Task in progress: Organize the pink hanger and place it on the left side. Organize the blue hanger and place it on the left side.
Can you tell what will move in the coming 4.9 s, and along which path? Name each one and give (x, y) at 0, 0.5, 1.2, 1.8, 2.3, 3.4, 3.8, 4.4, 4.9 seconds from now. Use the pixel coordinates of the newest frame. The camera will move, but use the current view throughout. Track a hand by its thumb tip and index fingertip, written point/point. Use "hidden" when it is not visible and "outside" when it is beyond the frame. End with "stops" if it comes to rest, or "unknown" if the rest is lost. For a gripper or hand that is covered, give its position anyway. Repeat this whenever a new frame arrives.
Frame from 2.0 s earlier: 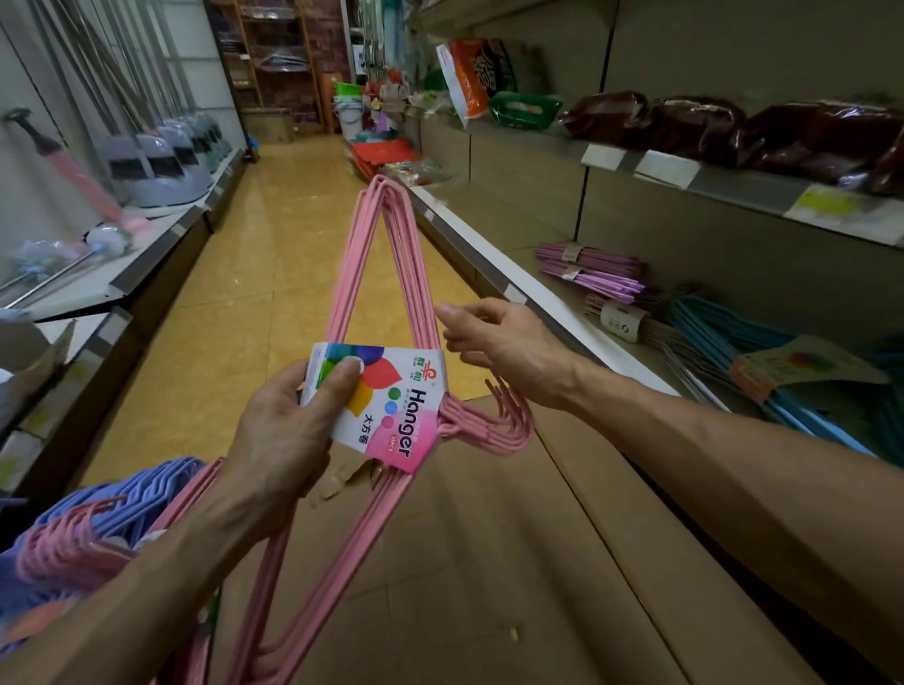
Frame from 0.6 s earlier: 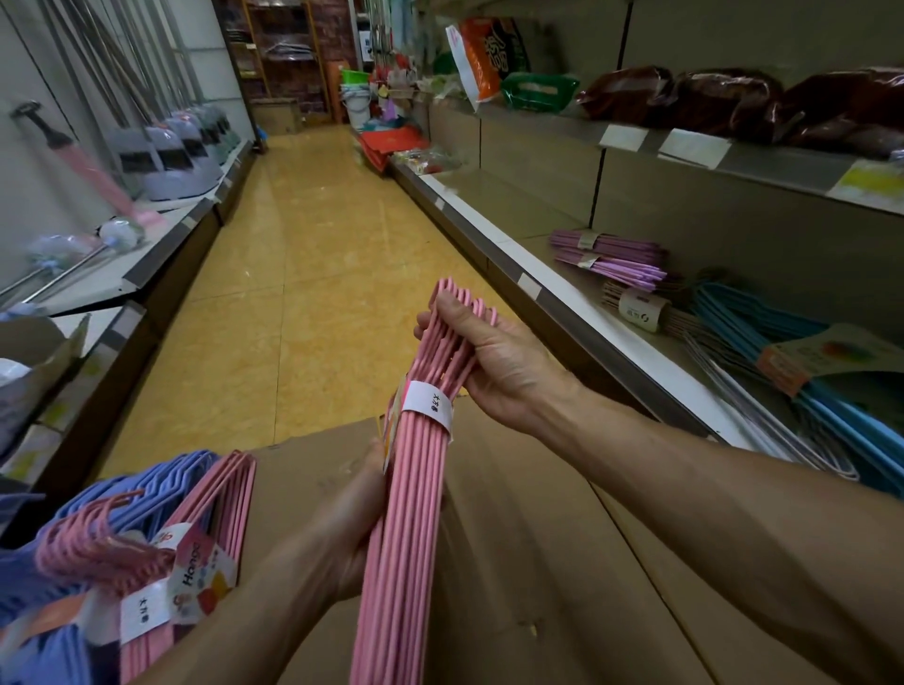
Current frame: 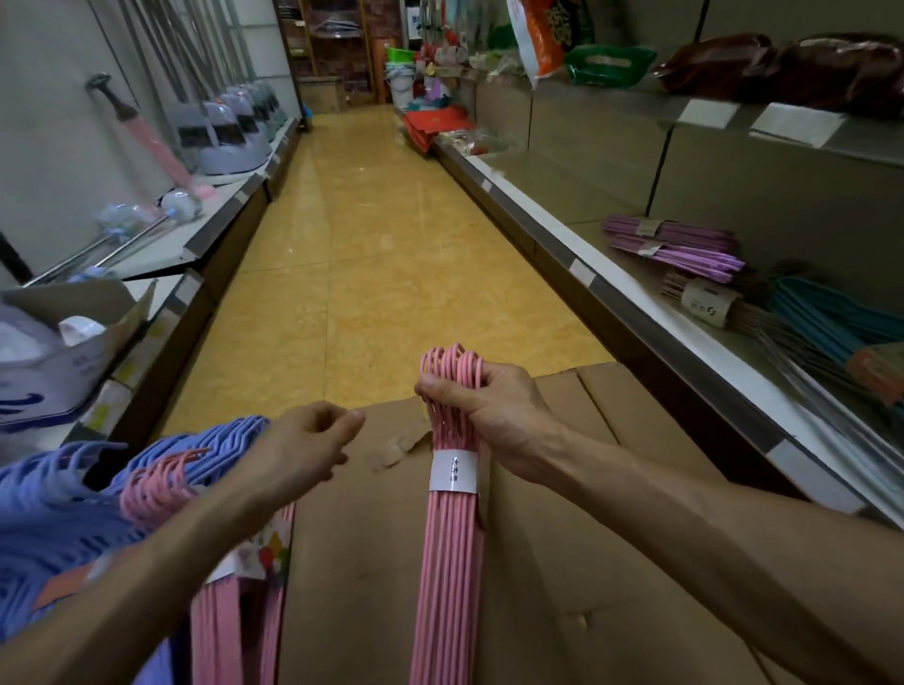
pink hanger bundle: (452, 508) (310, 574) (241, 589) (273, 566) stops
blue hanger bundle with orange band: (855, 346) (855, 346) (855, 346) (855, 346) (855, 346) outside outside (855, 329) (619, 304)
left hand: (358, 402)/(361, 414) (200, 406)/(214, 409) (207, 426)/(226, 436) (327, 409)/(336, 422) (593, 360)/(583, 370) (819, 342)/(855, 340) (847, 341)/(886, 340) (776, 320)/(737, 331) (551, 239)/(558, 263)
right hand: (420, 382)/(426, 387) (264, 463)/(267, 465) (195, 488)/(197, 496) (387, 512)/(377, 503) (653, 458)/(637, 457) outside outside outside (735, 396)/(754, 394)

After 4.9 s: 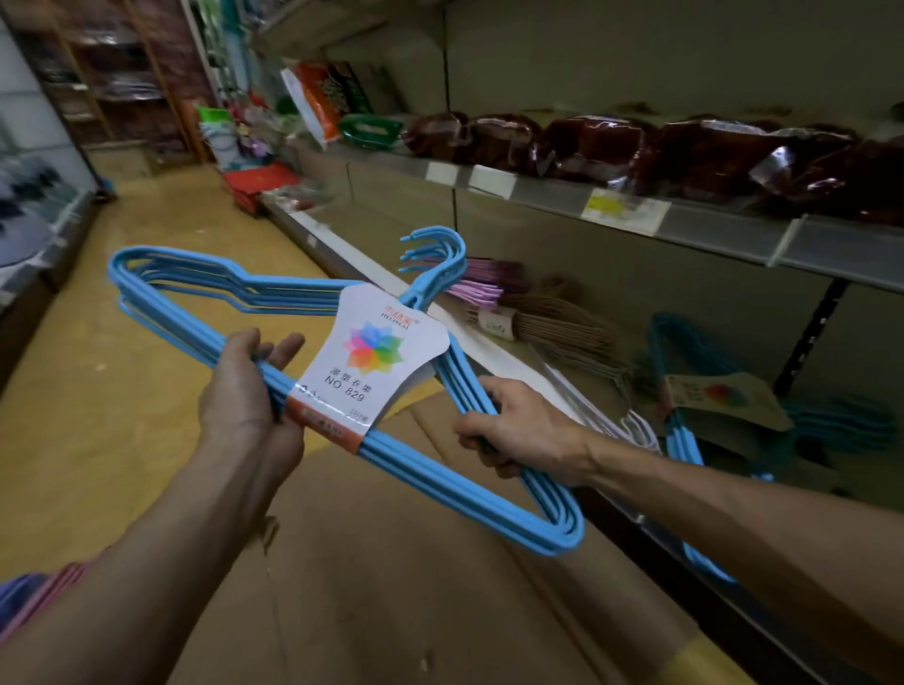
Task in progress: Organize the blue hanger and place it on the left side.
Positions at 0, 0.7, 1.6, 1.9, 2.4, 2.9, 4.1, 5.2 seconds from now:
blue hanger bundle with orange band: (367, 360) (192, 423) (117, 562) (90, 610) outside outside outside outside
left hand: (261, 324)/(273, 345) (61, 408)/(81, 413) (154, 341)/(153, 356) (84, 407)/(110, 396) (25, 545)/(32, 548) outside (349, 393)/(360, 385) (748, 503)/(683, 467)
right hand: (457, 423)/(467, 418) (252, 478)/(290, 464) (87, 607)/(144, 571) outside/(113, 642) outside outside (444, 511)/(434, 502) (752, 418)/(748, 430)

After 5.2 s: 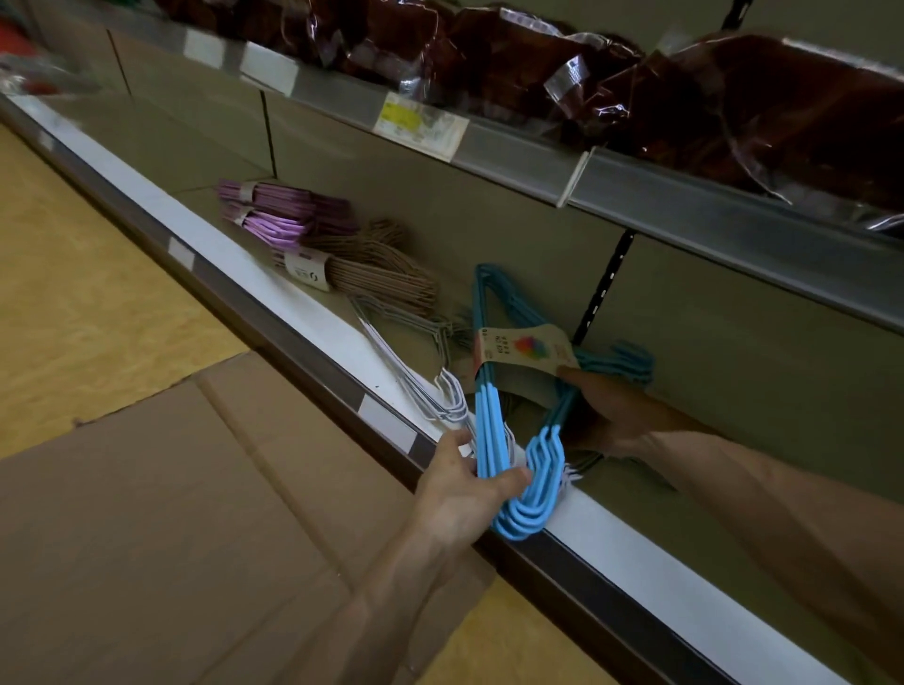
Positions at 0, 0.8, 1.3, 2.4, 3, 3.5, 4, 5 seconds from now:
blue hanger bundle with pink band: (525, 360) (500, 306) (265, 352) outside outside outside outside outside
left hand: (534, 462)/(484, 428) (507, 486)/(463, 403) (112, 329)/(95, 347) outside outside outside outside outside
right hand: (550, 371)/(548, 382) (510, 360)/(521, 366) (317, 410)/(317, 382) outside outside outside outside (22, 668)/(20, 656)

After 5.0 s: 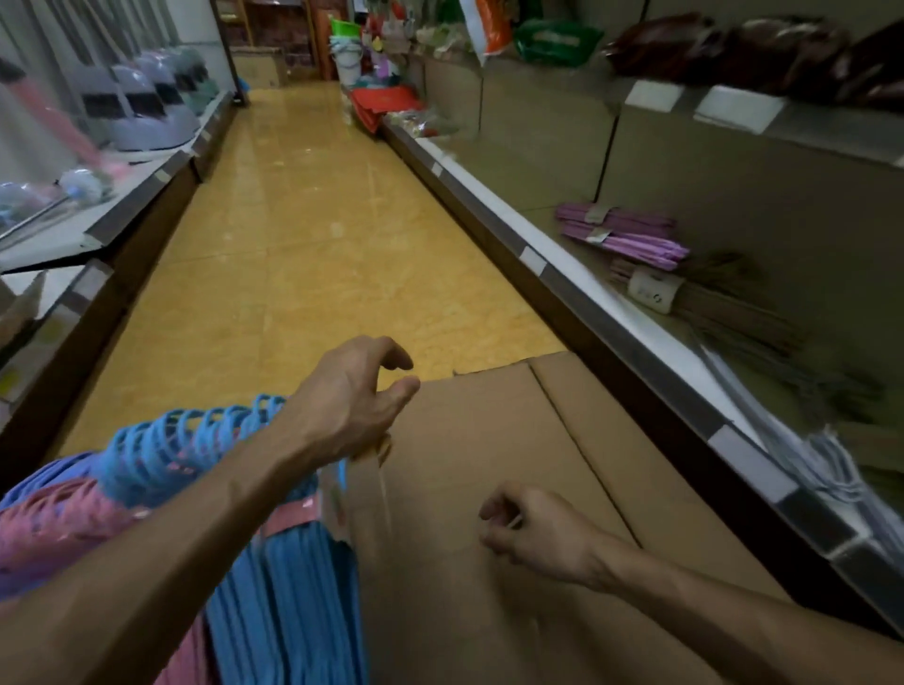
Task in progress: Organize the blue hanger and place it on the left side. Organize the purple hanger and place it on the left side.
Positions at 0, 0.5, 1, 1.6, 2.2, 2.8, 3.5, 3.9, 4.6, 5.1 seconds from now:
purple hanger bundle: (614, 219) (614, 219) (614, 219) (614, 219) (616, 217) (615, 183) (492, 194) (426, 134) (351, 195) (386, 245)
left hand: (418, 373)/(412, 357) (577, 342)/(580, 328) (583, 39)/(579, 42) (561, 104)/(564, 106) (546, 206)/(556, 205) (554, 221)/(567, 219) (501, 165)/(494, 174) (362, 100)/(359, 115) (264, 135)/(274, 181) (287, 197)/(271, 187)
right hand: (483, 532)/(481, 523) (666, 356)/(660, 354) (678, 236)/(673, 232) (688, 188)/(679, 208) (620, 234)/(641, 231) (650, 211)/(657, 216) (565, 228)/(561, 231) (517, 195)/(519, 193) (493, 294)/(487, 285) (522, 415)/(535, 299)

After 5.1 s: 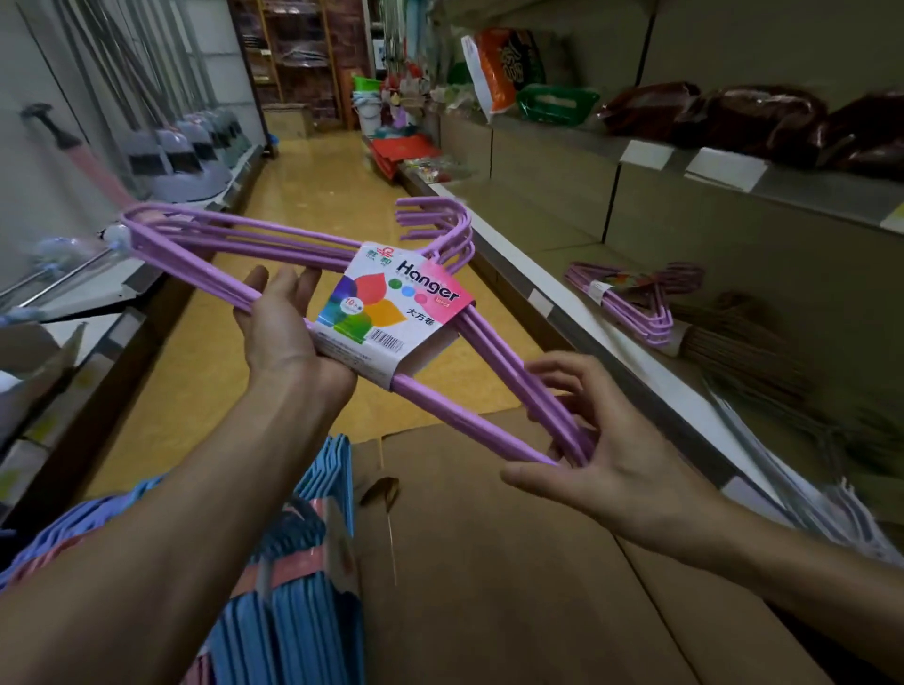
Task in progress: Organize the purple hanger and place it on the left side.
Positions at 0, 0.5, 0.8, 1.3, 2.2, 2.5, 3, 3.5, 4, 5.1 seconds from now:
purple hanger bundle: (388, 308) (459, 361) (489, 385) (507, 466) (426, 580) (392, 585) (358, 600) (375, 601) stops
purple hanger bundle: (624, 291) (624, 291) (624, 291) (624, 291) (624, 291) (624, 291) (624, 291) (624, 291) (624, 291) (606, 270)
left hand: (298, 269)/(286, 258) (367, 274)/(407, 290) (400, 292)/(390, 326) (586, 338)/(530, 270) (433, 418)/(395, 367) (387, 471)/(354, 409) (351, 509)/(324, 456) (404, 450)/(362, 403) (537, 378)/(542, 370) (546, 384)/(556, 376)
right hand: (508, 482)/(522, 367) (525, 437)/(534, 458) (536, 484)/(582, 484) (517, 516)/(510, 520) (431, 657)/(403, 592) (379, 671)/(379, 609) (355, 681)/(349, 629) (458, 553)/(470, 540) (659, 335)/(665, 357) (656, 333)/(648, 329)

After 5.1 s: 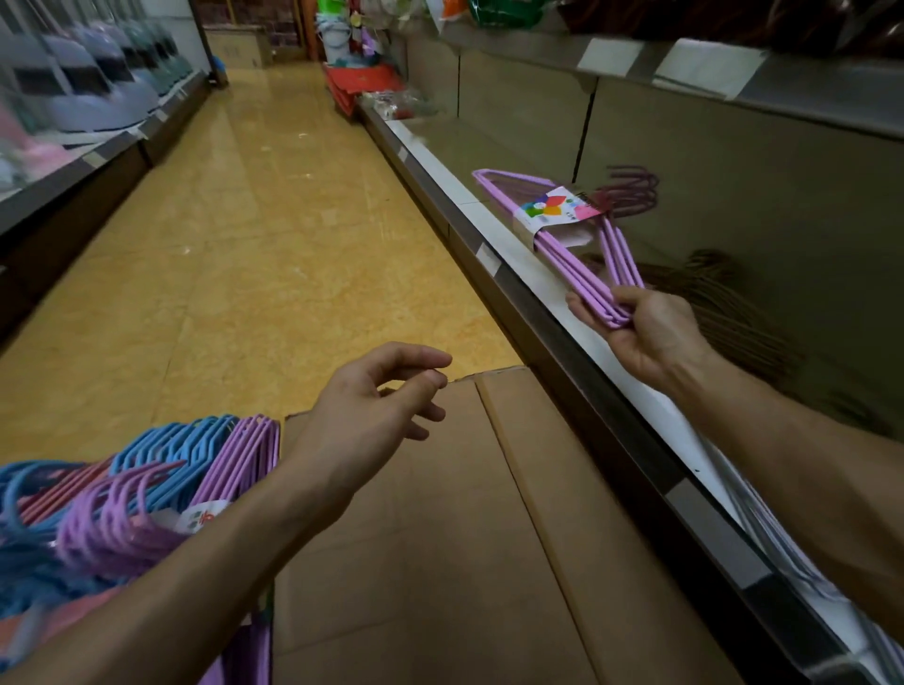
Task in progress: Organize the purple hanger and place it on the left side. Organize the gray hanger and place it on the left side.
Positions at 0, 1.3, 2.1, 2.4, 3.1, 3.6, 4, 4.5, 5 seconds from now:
purple hanger bundle: (559, 219) (175, 355) (355, 419) (386, 525) (320, 583) (277, 589) (254, 622) (266, 618) (266, 618)
left hand: (434, 369)/(449, 357) (29, 286)/(98, 304) (215, 233)/(210, 206) (463, 344)/(374, 135) (353, 371)/(362, 274) (251, 465)/(257, 377) (224, 511)/(223, 431) (283, 463)/(288, 409) (571, 395)/(589, 394)
right hand: (604, 297)/(597, 292) (346, 506)/(309, 547) (324, 520)/(371, 534) (319, 594)/(350, 589) outside/(277, 602) (260, 677)/(250, 628) outside/(230, 652) outside/(325, 657) (647, 564)/(639, 571)

